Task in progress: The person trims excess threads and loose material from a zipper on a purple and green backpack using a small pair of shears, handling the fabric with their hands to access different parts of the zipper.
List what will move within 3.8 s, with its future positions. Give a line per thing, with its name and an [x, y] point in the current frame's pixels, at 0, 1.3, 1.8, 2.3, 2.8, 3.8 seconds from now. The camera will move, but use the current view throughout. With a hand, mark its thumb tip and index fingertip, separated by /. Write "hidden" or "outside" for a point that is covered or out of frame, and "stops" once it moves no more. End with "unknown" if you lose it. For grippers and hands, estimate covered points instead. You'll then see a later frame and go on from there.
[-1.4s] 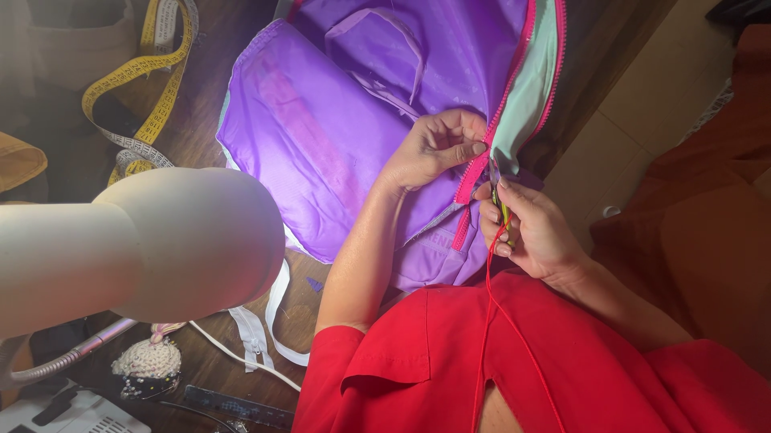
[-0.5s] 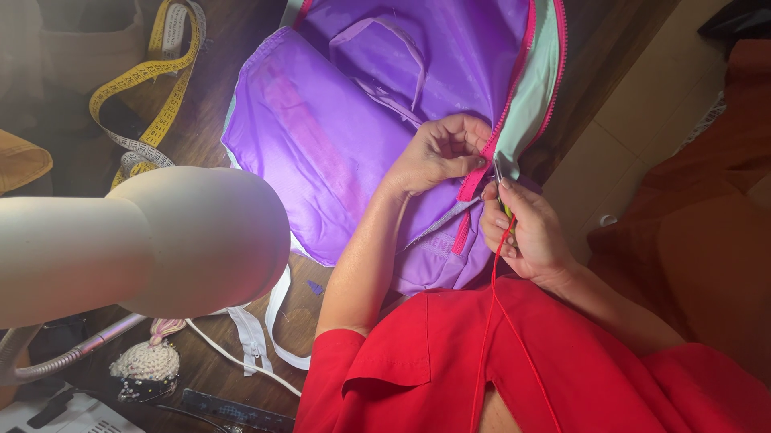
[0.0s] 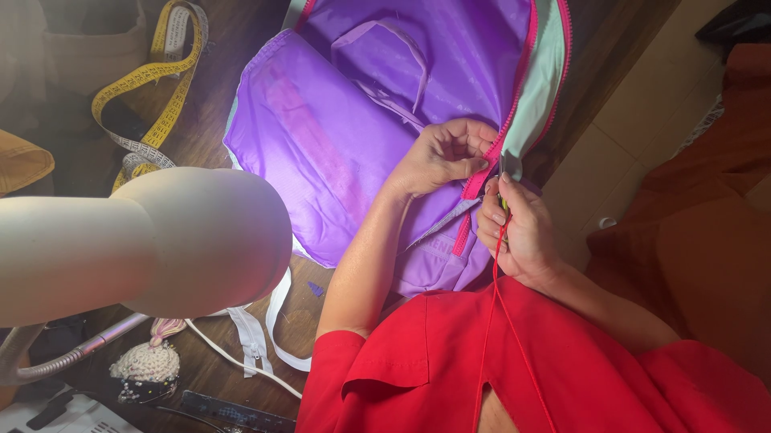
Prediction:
small yellow thread shears: [502, 198] [505, 195] [508, 195] [506, 192] [521, 196] [526, 161]
left hand: [492, 168]/[500, 137] [494, 171]/[504, 149] [496, 170]/[504, 150] [496, 170]/[505, 150] [494, 168]/[502, 151] [462, 131]/[456, 148]
right hand: [505, 176]/[487, 189] [509, 171]/[489, 189] [511, 168]/[491, 188] [508, 164]/[489, 184] [523, 167]/[503, 192] [503, 149]/[512, 156]

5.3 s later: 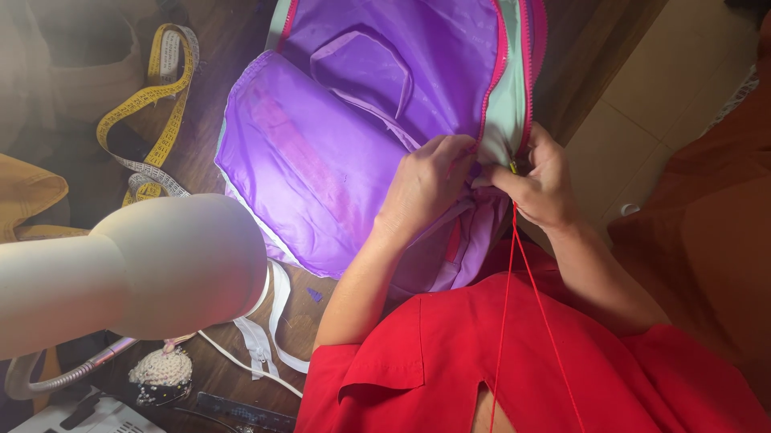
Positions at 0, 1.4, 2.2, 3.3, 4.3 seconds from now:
small yellow thread shears: [513, 166] [495, 193] stops
left hand: [471, 161]/[474, 143] [484, 157]/[486, 142] stops
right hand: [484, 173]/[497, 148] [497, 167]/[473, 192] [501, 162]/[476, 189] [501, 168]/[481, 193] [502, 172]/[482, 200]

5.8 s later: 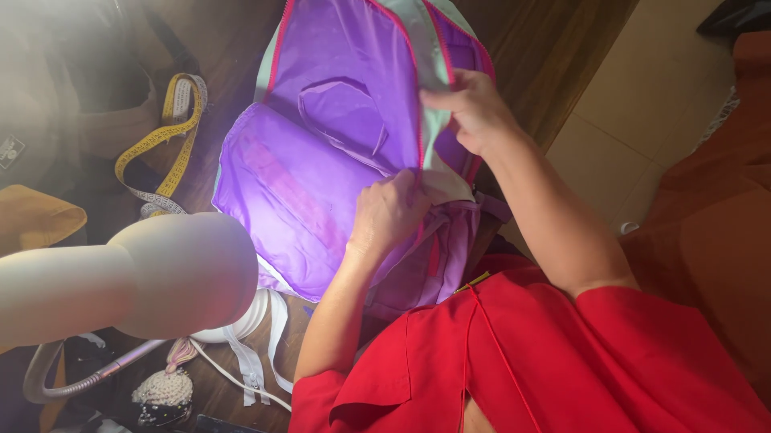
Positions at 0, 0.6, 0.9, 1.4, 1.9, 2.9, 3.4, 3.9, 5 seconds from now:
small yellow thread shears: [472, 283] [472, 283] [472, 283] [472, 283] [472, 283] [472, 283] [485, 290] [498, 255] [455, 220]
left hand: [416, 195]/[407, 195] [429, 174]/[420, 167] [426, 162]/[425, 166] [446, 189]/[435, 177] [442, 187]/[440, 190] [435, 159]/[437, 166] [439, 160]/[439, 165] [440, 160]/[440, 162] [438, 160]/[441, 158]
right hand: [420, 100]/[419, 82] [420, 108]/[419, 92] [415, 127]/[422, 111] [445, 184]/[450, 148] [456, 168]/[465, 142] [494, 176]/[516, 165] [491, 286]/[499, 284] [515, 267]/[520, 258] [458, 251]/[437, 226]

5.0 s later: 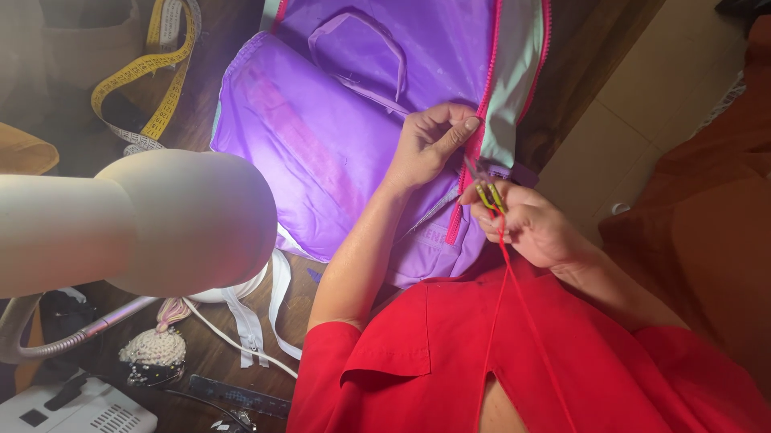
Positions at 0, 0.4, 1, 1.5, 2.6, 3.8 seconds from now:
small yellow thread shears: [487, 190] [494, 190] [489, 180] [489, 177] [490, 163] [490, 180]
right hand: [491, 223]/[466, 196] [502, 165]/[477, 190] [500, 157]/[478, 178] [493, 153]/[482, 177] [489, 157]/[484, 180] [497, 163]/[478, 185]

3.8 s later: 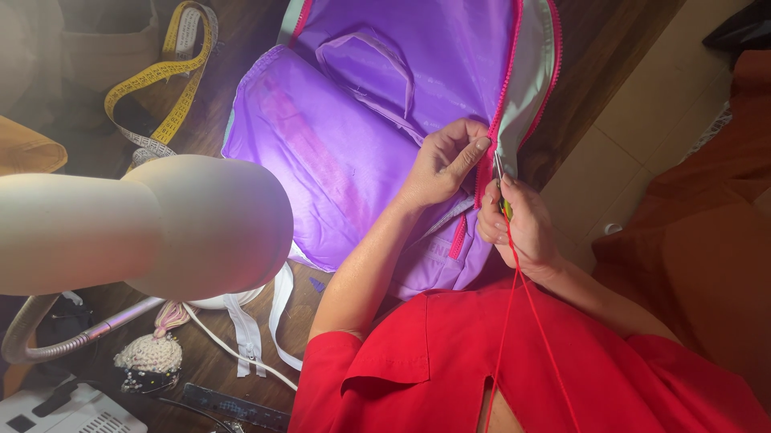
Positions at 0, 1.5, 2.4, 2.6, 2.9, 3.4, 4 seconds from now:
small yellow thread shears: [502, 192] [520, 178] [496, 207] [493, 208] [514, 196] [530, 143] [521, 160]
left hand: [492, 140]/[497, 140] [483, 142]/[489, 146] [490, 151]/[465, 142] [478, 123]/[458, 130] [470, 118]/[464, 121] [490, 138]/[487, 137] [488, 142]/[489, 132]
right hand: [507, 177]/[488, 197] [498, 162]/[501, 162] [478, 192]/[479, 195] [479, 199]/[479, 200] [497, 183]/[506, 184] [500, 128]/[508, 148] [478, 170]/[498, 151]

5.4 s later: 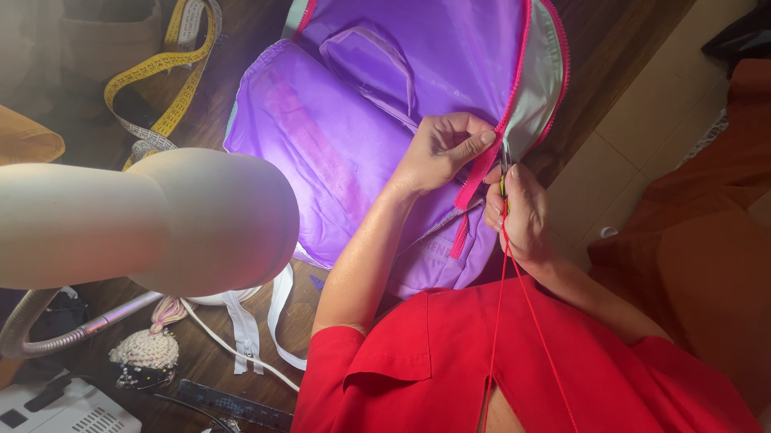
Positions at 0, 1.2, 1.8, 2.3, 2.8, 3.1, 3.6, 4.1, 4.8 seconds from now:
purple and green backpack: [399, 125] [396, 124] [397, 123] [397, 122] [402, 122] [405, 112] [358, 102] [364, 115] [364, 128]
small yellow thread shears: [504, 180] [504, 167] [510, 181] [508, 181] [501, 199] [587, 132] [523, 139] [468, 146] [445, 174]
left hand: [502, 143]/[503, 142] [499, 141]/[502, 140] [498, 137]/[502, 137] [499, 137]/[503, 137] [499, 134]/[500, 130] [502, 149]/[491, 150] [412, 175]/[411, 178] [412, 130]/[424, 145] [405, 128]/[419, 143]
right hand: [514, 165]/[488, 177] [504, 160]/[494, 175] [512, 157]/[495, 176] [514, 156]/[493, 175] [503, 183]/[486, 195] [573, 118]/[554, 118] [355, 141]/[355, 138] [439, 142]/[450, 142] [450, 149]/[431, 176]

